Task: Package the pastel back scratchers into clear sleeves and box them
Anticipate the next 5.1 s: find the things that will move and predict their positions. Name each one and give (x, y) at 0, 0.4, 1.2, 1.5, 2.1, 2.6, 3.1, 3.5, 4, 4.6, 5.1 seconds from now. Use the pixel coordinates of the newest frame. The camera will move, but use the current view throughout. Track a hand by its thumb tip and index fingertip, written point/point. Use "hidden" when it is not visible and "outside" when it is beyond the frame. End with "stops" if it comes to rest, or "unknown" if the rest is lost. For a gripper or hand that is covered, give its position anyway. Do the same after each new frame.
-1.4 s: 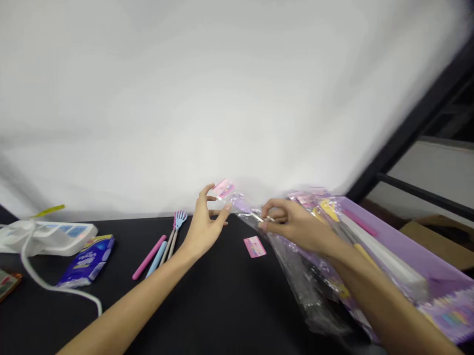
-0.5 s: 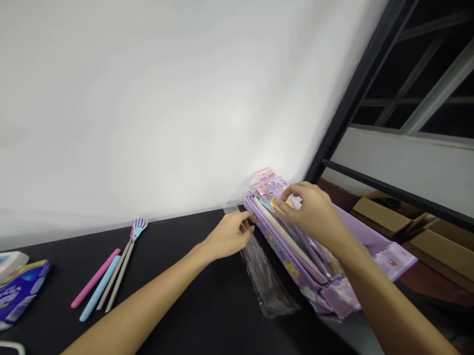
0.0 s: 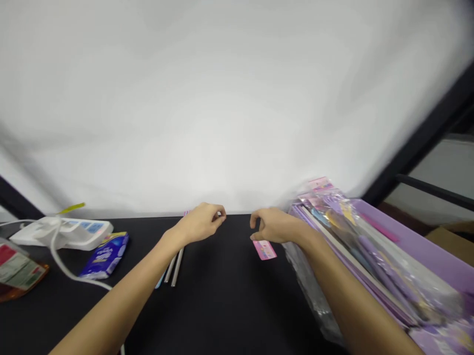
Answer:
telescopic metal rod with blue claw: (179, 262) (179, 262) (226, 248) (229, 221) (233, 207) (241, 191) (244, 197) (227, 205) (227, 214) (222, 221) (225, 216)
light blue handle: (160, 281) (160, 281) (191, 268) (193, 274) (196, 258) (198, 237) (204, 217) (189, 213) (205, 217) (199, 224) (154, 212)
left hand: (224, 219)/(225, 224) (171, 245)/(173, 237) (200, 249)/(196, 243) (202, 255)/(199, 247) (203, 243)/(204, 244) (214, 224)/(216, 228) (215, 217)/(216, 226) (203, 216)/(204, 213) (211, 222)/(208, 227) (216, 226)/(217, 228) (203, 219)/(207, 215)
right hand: (255, 239)/(254, 230) (217, 240)/(221, 240) (225, 248)/(223, 233) (229, 224)/(227, 218) (230, 201)/(234, 205) (244, 184)/(245, 189) (238, 198)/(239, 201) (253, 181)/(238, 192) (229, 205)/(237, 220) (227, 226)/(221, 227) (229, 219)/(241, 226)

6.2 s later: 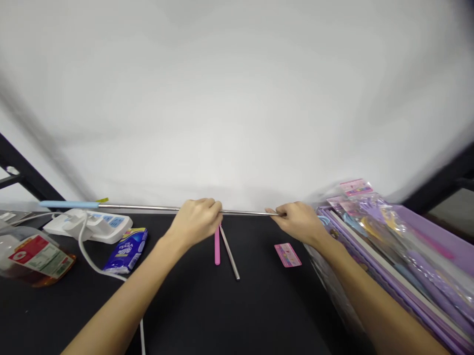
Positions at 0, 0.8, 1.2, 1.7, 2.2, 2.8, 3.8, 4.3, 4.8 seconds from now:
telescopic metal rod with blue claw: (230, 212) (240, 212) (253, 213) (259, 220) (260, 213) (241, 211) (255, 213) (251, 224) (249, 214)
light blue handle: (69, 204) (139, 208) (166, 213) (229, 219) (207, 209) (136, 205) (199, 211) (183, 209) (165, 207)
left hand: (220, 211)/(216, 215) (212, 209)/(210, 210) (209, 212)/(202, 216) (223, 219)/(218, 222) (215, 215)/(217, 211) (217, 211)/(212, 211) (201, 212)/(199, 210) (241, 230)/(238, 228) (222, 217)/(223, 209)
right hand: (266, 210)/(283, 228) (273, 209)/(285, 224) (273, 211)/(279, 223) (262, 217)/(264, 226) (263, 213)/(280, 225) (263, 209)/(284, 223) (275, 210)/(284, 222) (247, 217)/(256, 227) (261, 211)/(280, 223)

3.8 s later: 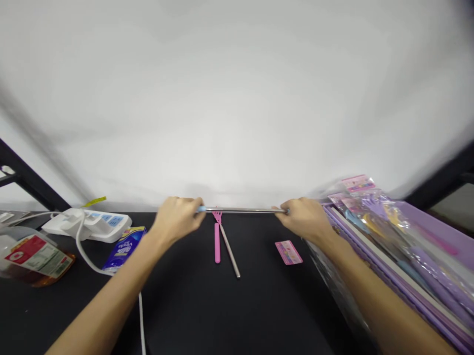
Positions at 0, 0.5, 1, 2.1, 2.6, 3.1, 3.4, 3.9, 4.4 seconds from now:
telescopic metal rod with blue claw: (256, 210) (251, 222) (249, 211) (241, 215) (252, 216) (259, 221) (259, 221) (243, 205) (229, 203)
light blue handle: (199, 209) (182, 207) (164, 205) (133, 217) (182, 220) (232, 223) (235, 221) (159, 197) (114, 195)
left hand: (201, 210)/(199, 208) (241, 228)/(238, 226) (222, 214)/(223, 207) (230, 216)/(227, 219) (224, 218)/(229, 211) (224, 222)/(222, 224) (227, 222)/(230, 215) (209, 206)/(204, 204) (201, 203)/(198, 204)
right hand: (275, 207)/(285, 219) (247, 214)/(256, 224) (261, 208)/(281, 220) (262, 208)/(274, 217) (265, 209)/(275, 219) (263, 212)/(271, 221) (254, 213)/(272, 223) (270, 205)/(290, 217) (275, 202)/(297, 218)

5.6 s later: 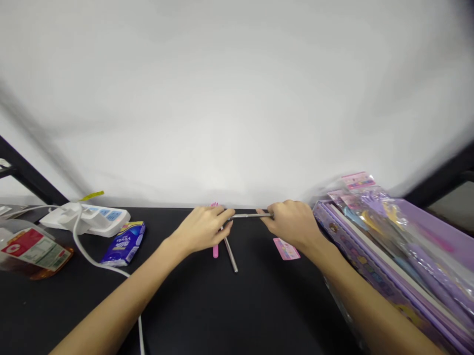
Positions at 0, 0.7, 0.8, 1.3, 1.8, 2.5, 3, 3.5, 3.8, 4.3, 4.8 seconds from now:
telescopic metal rod with blue claw: (259, 215) (260, 218) (259, 215) (262, 222) (264, 240) (266, 244) (254, 235) (247, 224) (245, 223) (246, 220) (248, 213)
light blue handle: hidden (236, 223) (232, 221) (233, 227) (225, 236) (226, 242) (218, 237) (215, 231) (214, 231) (214, 230) (215, 225)
clear plastic sleeve: (329, 284) (329, 284) (329, 284) (340, 279) (327, 245) (290, 212) (295, 193) (316, 178) (311, 191) (316, 202) (312, 206)
left hand: (231, 221)/(230, 218) (243, 225)/(247, 223) (239, 223)/(243, 220) (241, 228)/(245, 226) (244, 244)/(242, 242) (244, 253)/(241, 248) (233, 244)/(232, 239) (226, 235)/(226, 230) (223, 235)/(225, 231) (224, 233)/(226, 229) (229, 229)/(234, 217)
right hand: (260, 209)/(273, 219) (263, 219)/(261, 216) (286, 207)/(283, 200) (309, 229)/(304, 224) (297, 203)/(294, 204) (277, 199)/(282, 202) (271, 213)/(277, 205) (275, 194)/(276, 200) (272, 197)/(273, 203) (271, 203)/(272, 205) (269, 204)/(274, 205)

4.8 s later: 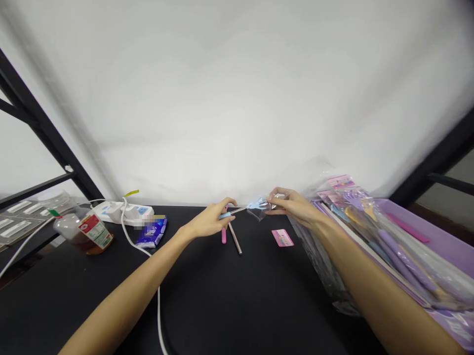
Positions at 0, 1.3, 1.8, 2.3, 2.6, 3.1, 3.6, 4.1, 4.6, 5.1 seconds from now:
telescopic metal rod with blue claw: (250, 206) (261, 201) (276, 195) (275, 190) (280, 189) (268, 194) (248, 221) (249, 248) (250, 251) (250, 255)
light blue handle: (224, 215) (236, 212) (248, 207) (249, 205) (256, 209) (254, 226) (261, 270) (256, 299) (256, 303) (255, 304)
clear plastic sleeve: (287, 193) (270, 200) (271, 198) (267, 196) (267, 200) (259, 212) (256, 248) (253, 267) stops
pink label card: (282, 238) (282, 238) (282, 238) (282, 238) (282, 238) (282, 238) (282, 238) (282, 238) (278, 232) (270, 225)
left hand: (235, 218)/(239, 210) (244, 211)/(232, 220) (245, 212)/(239, 210) (247, 216)/(240, 212) (243, 243)/(250, 202) (245, 218)/(240, 211) (242, 199)/(240, 193) (248, 223)/(244, 198) (251, 228)/(248, 203) (252, 230)/(249, 204)
right hand: (265, 199)/(270, 200) (258, 199)/(253, 201) (260, 197)/(260, 197) (261, 194)/(262, 196) (267, 195)/(265, 190) (259, 205)/(256, 198) (249, 247)/(245, 243) (288, 242)/(281, 225) (280, 233)/(283, 225) (268, 222)/(269, 220)

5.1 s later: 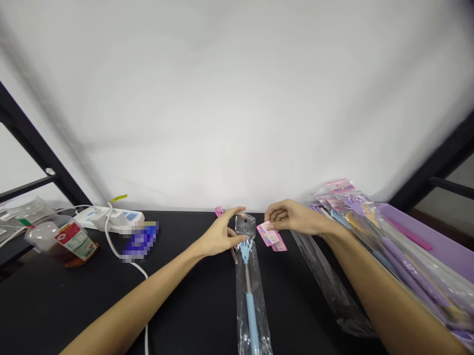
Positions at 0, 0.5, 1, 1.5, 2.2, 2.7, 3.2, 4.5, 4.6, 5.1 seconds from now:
telescopic metal rod with blue claw: (247, 265) (249, 274) (245, 267) (241, 264) (243, 259) (247, 253) (286, 216) (393, 229) (392, 229) hidden
light blue handle: (253, 323) (249, 331) (237, 326) (229, 326) (238, 323) (245, 307) (329, 269) (431, 272) (433, 272) hidden
clear plastic sleeve: (250, 288) (249, 292) (242, 291) (234, 291) (239, 289) (246, 276) (310, 249) (403, 250) (407, 249) (410, 245)
pink label card: (268, 233) (252, 216) (255, 222) (254, 223) (249, 219) (252, 212) (264, 185) (345, 188) stops
left hand: (249, 238)/(246, 209) (253, 244)/(249, 203) (254, 239)/(248, 210) (252, 238)/(245, 208) (250, 231)/(241, 206) (254, 224)/(247, 203) (273, 192)/(256, 181) (374, 241)/(383, 218) (359, 238)/(369, 222) (315, 234)/(322, 232)
right hand: (266, 229)/(267, 226) (256, 211)/(249, 211) (254, 218)/(250, 211) (253, 218)/(253, 218) (254, 213)/(248, 211) (255, 216)/(255, 197) (298, 226)/(310, 225) (395, 222)/(387, 220) (388, 218)/(381, 217) (381, 198)/(372, 198)

